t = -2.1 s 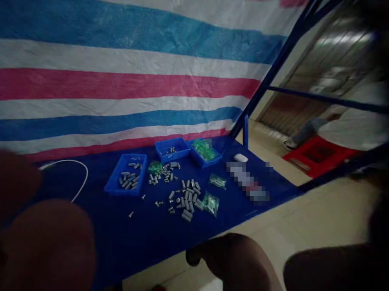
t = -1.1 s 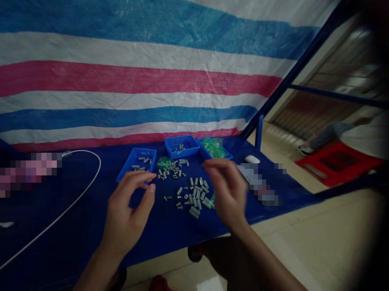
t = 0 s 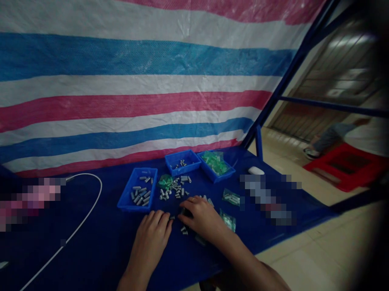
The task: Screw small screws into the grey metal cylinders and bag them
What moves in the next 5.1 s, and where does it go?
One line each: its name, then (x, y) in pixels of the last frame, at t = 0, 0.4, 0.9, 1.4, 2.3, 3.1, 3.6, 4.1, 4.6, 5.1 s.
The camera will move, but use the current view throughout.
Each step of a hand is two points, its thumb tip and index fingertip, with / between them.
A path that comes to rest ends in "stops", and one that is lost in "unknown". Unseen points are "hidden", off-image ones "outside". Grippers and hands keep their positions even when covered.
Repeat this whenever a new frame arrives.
grey metal cylinder: hidden (182, 201) (174, 195) (169, 199) (179, 203) (180, 191) (170, 197) (173, 196) (170, 194) (170, 200)
left hand: (169, 220)/(171, 215) (168, 212)/(173, 208) (170, 196)/(174, 200) (169, 201)/(171, 200) (176, 211)/(174, 195) (163, 203)/(168, 196) (170, 203)/(171, 198) (169, 202)/(170, 195) (165, 204)/(165, 192) (166, 205)/(169, 196)
right hand: (181, 216)/(180, 207) (184, 204)/(176, 195) (173, 197)/(172, 188) (171, 204)/(167, 194) (179, 199)/(176, 206) (183, 191)/(181, 185) (181, 206)/(164, 194) (177, 197)/(174, 184) (175, 197)/(170, 191) (172, 204)/(171, 202)

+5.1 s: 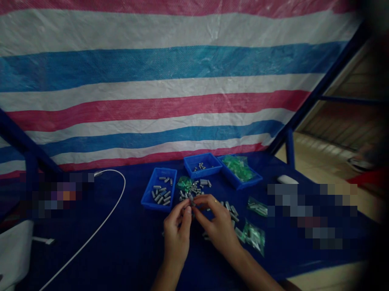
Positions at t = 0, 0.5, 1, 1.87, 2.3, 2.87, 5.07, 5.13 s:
grey metal cylinder: (191, 203) (193, 203) (193, 204) (183, 199) hidden hidden hidden hidden
left hand: (188, 208)/(189, 199) (193, 211)/(190, 202) (192, 212)/(191, 203) (180, 204)/(183, 196) (150, 200)/(151, 193) (158, 205)/(162, 200) unknown
right hand: (194, 207)/(192, 205) (200, 212)/(195, 211) (199, 208)/(194, 202) (190, 209)/(183, 205) (189, 206)/(185, 200) (179, 208)/(177, 207) (218, 187)/(211, 180) (189, 204)/(184, 198)

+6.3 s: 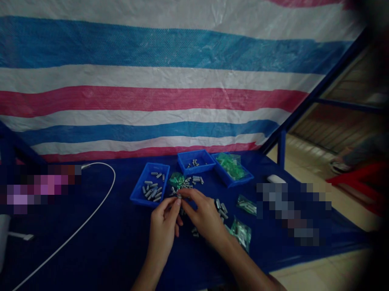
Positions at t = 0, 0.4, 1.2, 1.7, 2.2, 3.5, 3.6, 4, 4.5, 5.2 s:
left hand: (179, 200)/(181, 200) (176, 199)/(179, 201) (175, 204)/(179, 196) (174, 201)/(176, 194) (177, 199)/(177, 203) (176, 209)/(181, 204) (177, 210)/(181, 206) (177, 211)/(180, 210) (179, 212)/(183, 213) (179, 214)/(185, 214)
right hand: (182, 201)/(176, 195) (179, 203)/(173, 198) (179, 196)/(176, 206) (182, 194)/(178, 192) (181, 204)/(175, 198) (194, 166)/(192, 165) (194, 162)/(192, 162) (202, 164)/(199, 163) (198, 185)/(194, 182) (198, 185)/(193, 181)

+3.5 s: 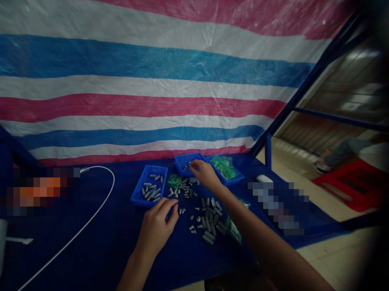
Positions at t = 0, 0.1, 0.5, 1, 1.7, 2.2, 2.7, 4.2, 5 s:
left hand: (175, 207)/(179, 202) (176, 207)/(180, 204) (176, 209)/(179, 208) (178, 210)/(181, 211) (178, 211)/(183, 211) (178, 209)/(183, 209) (168, 197)/(172, 203) (174, 206)/(170, 195) (172, 200)/(174, 198)
right hand: (191, 168)/(189, 167) (191, 164)/(189, 164) (198, 166)/(195, 165) (195, 185)/(191, 182) (194, 186)/(189, 182) (191, 184)/(186, 178) (175, 198)/(172, 192) (176, 196)/(173, 200) (179, 198)/(174, 185)

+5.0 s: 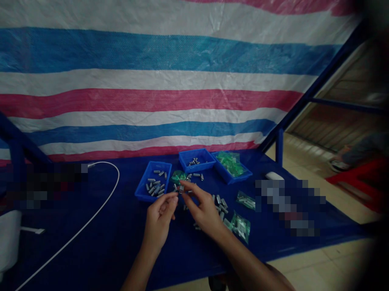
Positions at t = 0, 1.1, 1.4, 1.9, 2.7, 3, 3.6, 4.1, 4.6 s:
grey metal cylinder: (181, 188) (179, 193) (180, 191) (176, 191) (169, 196) (177, 198) (183, 193) (173, 197) hidden
left hand: (176, 197)/(178, 194) (174, 197)/(177, 193) (175, 197)/(177, 191) (175, 197)/(176, 193) (172, 199)/(172, 192) (173, 202)/(177, 194) (173, 199)/(175, 195) (174, 200)/(173, 197) (155, 192)/(155, 188)
right hand: (184, 195)/(178, 182) (179, 197)/(177, 192) (183, 193)/(179, 188) (181, 200)/(176, 195) (183, 197)/(178, 193) (177, 201)/(176, 197) (185, 196)/(183, 190) (182, 202)/(175, 195) (189, 191)/(183, 186)

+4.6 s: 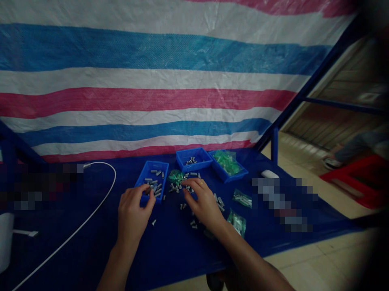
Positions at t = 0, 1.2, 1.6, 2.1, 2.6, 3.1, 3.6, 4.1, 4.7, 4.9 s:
left hand: (152, 192)/(151, 187) (152, 196)/(156, 188) (164, 196)/(167, 191) (174, 197)/(175, 197) (165, 199)/(169, 194) (168, 198)/(171, 191) (168, 196)/(170, 193) (171, 199)/(172, 197) (167, 197)/(167, 190) (166, 196)/(169, 192)
right hand: (185, 190)/(180, 185) (181, 192)/(179, 192) (176, 194)/(175, 191) (175, 199)/(171, 189) (170, 194)/(168, 197) (173, 193)/(172, 196) (176, 194)/(179, 188) (177, 199)/(170, 195) (171, 198)/(169, 198) (176, 195)/(175, 195)

